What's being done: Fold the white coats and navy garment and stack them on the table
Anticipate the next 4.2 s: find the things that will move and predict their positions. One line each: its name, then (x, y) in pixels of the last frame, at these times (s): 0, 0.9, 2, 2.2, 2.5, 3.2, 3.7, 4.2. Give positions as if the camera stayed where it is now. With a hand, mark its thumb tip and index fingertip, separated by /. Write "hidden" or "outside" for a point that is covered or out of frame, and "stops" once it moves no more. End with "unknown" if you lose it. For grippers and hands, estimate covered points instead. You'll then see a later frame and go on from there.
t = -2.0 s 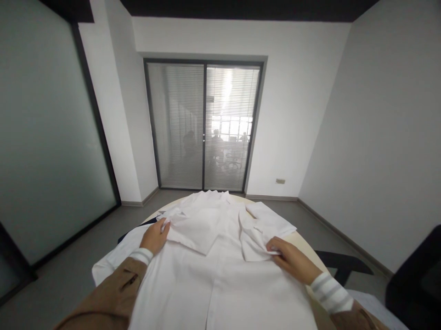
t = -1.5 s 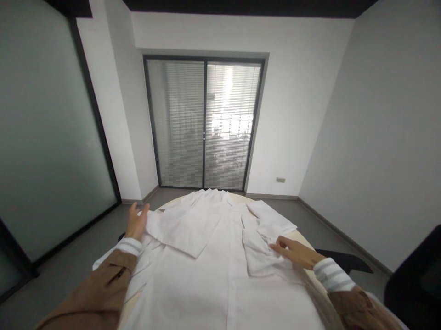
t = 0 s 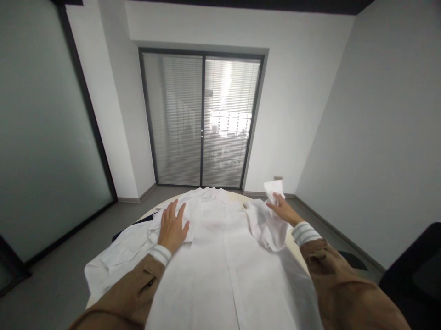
white coat: (224, 261) (229, 264) (216, 245) (214, 240) (216, 244) (222, 247) (220, 250) (220, 260)
left hand: (188, 222)/(186, 207) (224, 254)/(228, 243) (196, 211)/(197, 211) (189, 200)/(190, 201) (193, 206)/(191, 205) (190, 212)/(189, 208) (192, 215)/(188, 209) (192, 209)/(191, 208)
right hand: (264, 206)/(271, 195) (253, 222)/(253, 217) (237, 202)/(236, 199) (236, 195)/(234, 190) (237, 206)/(233, 200) (278, 188)/(282, 182) (235, 253)/(228, 240) (250, 237)/(247, 233)

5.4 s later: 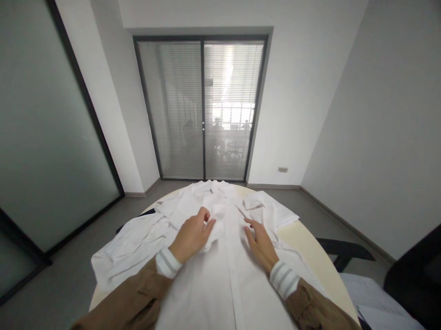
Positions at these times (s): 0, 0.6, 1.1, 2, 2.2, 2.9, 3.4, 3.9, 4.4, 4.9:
white coat: (222, 258) (220, 256) (219, 257) (211, 252) (210, 251) (202, 258) (215, 258) (231, 256) (226, 258) (235, 245)
left hand: (213, 222)/(211, 222) (195, 220)/(196, 218) (195, 221)/(196, 217) (171, 212)/(173, 208) (173, 214)/(173, 210) (173, 214)/(174, 211) (188, 221)/(186, 205) (220, 241)/(217, 223) (215, 225)/(216, 218) (212, 233)/(211, 225)
right hand: (248, 228)/(244, 221) (248, 227)/(232, 234) (251, 261)/(250, 257) (216, 213)/(218, 209) (213, 209)/(215, 205) (203, 244)/(202, 224) (224, 244)/(221, 232) (257, 209)/(255, 200) (260, 184)/(260, 177) (208, 288)/(196, 276)

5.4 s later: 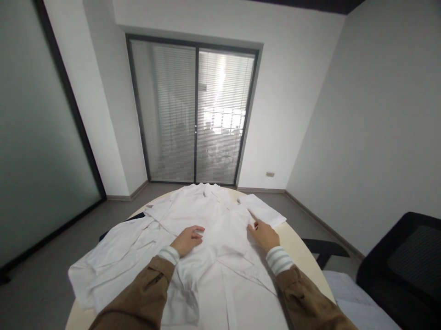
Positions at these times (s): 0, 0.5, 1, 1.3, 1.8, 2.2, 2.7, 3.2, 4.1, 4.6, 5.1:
white coat: (224, 259) (225, 258) (222, 253) (222, 250) (224, 249) (227, 253) (231, 252) (221, 242) (223, 240) (226, 240) (228, 258)
left hand: (204, 242)/(205, 231) (207, 247)/(209, 233) (207, 255)/(213, 242) (210, 254)/(214, 244) (208, 248)/(214, 239) (208, 248)/(213, 235) (222, 274)/(227, 265) (224, 282)/(230, 269) (226, 275)/(227, 269) (221, 263)/(226, 255) (201, 304)/(218, 250)
right hand: (251, 222)/(255, 226) (263, 210)/(262, 210) (252, 208)/(250, 204) (248, 202)/(246, 199) (253, 205)/(257, 199) (269, 219)/(265, 211) (268, 215)/(265, 211) (241, 196)/(248, 193) (255, 194)/(255, 196) unknown

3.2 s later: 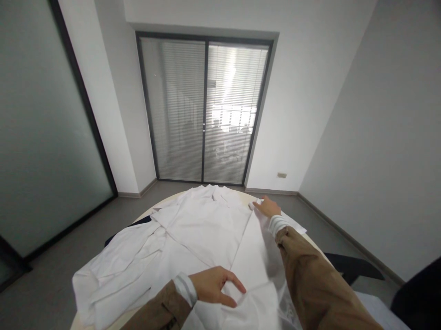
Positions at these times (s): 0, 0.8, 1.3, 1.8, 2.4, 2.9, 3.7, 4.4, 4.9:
white coat: (233, 257) (234, 254) (240, 258) (243, 283) (239, 282) (236, 274) (233, 275) (231, 281) (227, 277)
left hand: (239, 314)/(244, 294) (241, 306)/(241, 295) (234, 288)/(239, 276) outside/(230, 270) (213, 285)/(210, 274) (214, 285)/(219, 264) (201, 270)/(197, 263) outside (172, 241)/(167, 226)
right hand: (254, 203)/(261, 199) (270, 201)/(269, 203) unknown

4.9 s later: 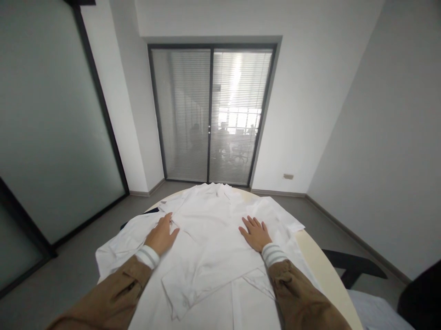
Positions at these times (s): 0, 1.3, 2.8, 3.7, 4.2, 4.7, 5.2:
white coat: (224, 260) (214, 256) (228, 247) (228, 258) (234, 276) (234, 274) (235, 279)
left hand: (176, 226)/(172, 214) (191, 222)/(197, 207) (210, 290)/(210, 270) outside outside outside (204, 240)/(205, 235)
right hand: (240, 228)/(243, 218) (196, 223)/(200, 210) (215, 212)/(225, 200) unknown

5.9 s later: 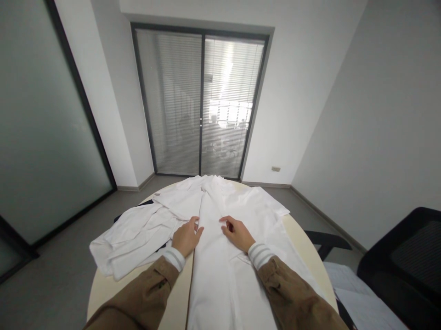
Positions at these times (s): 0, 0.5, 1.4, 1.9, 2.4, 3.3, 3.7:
white coat: (231, 257) (240, 235) (227, 244) (221, 228) (214, 218) (236, 241) (240, 242)
left hand: (201, 228)/(199, 220) (200, 227)/(199, 220) (206, 225)/(206, 222) (220, 244)/(220, 225) (219, 248)/(220, 223) (222, 247)/(223, 229) (227, 241)/(225, 227)
right hand: (223, 227)/(220, 222) (202, 276)/(198, 261) (218, 212)/(217, 213) (208, 186)/(210, 181) (210, 181)/(209, 181) (259, 201)/(263, 195) (264, 204)/(266, 205)

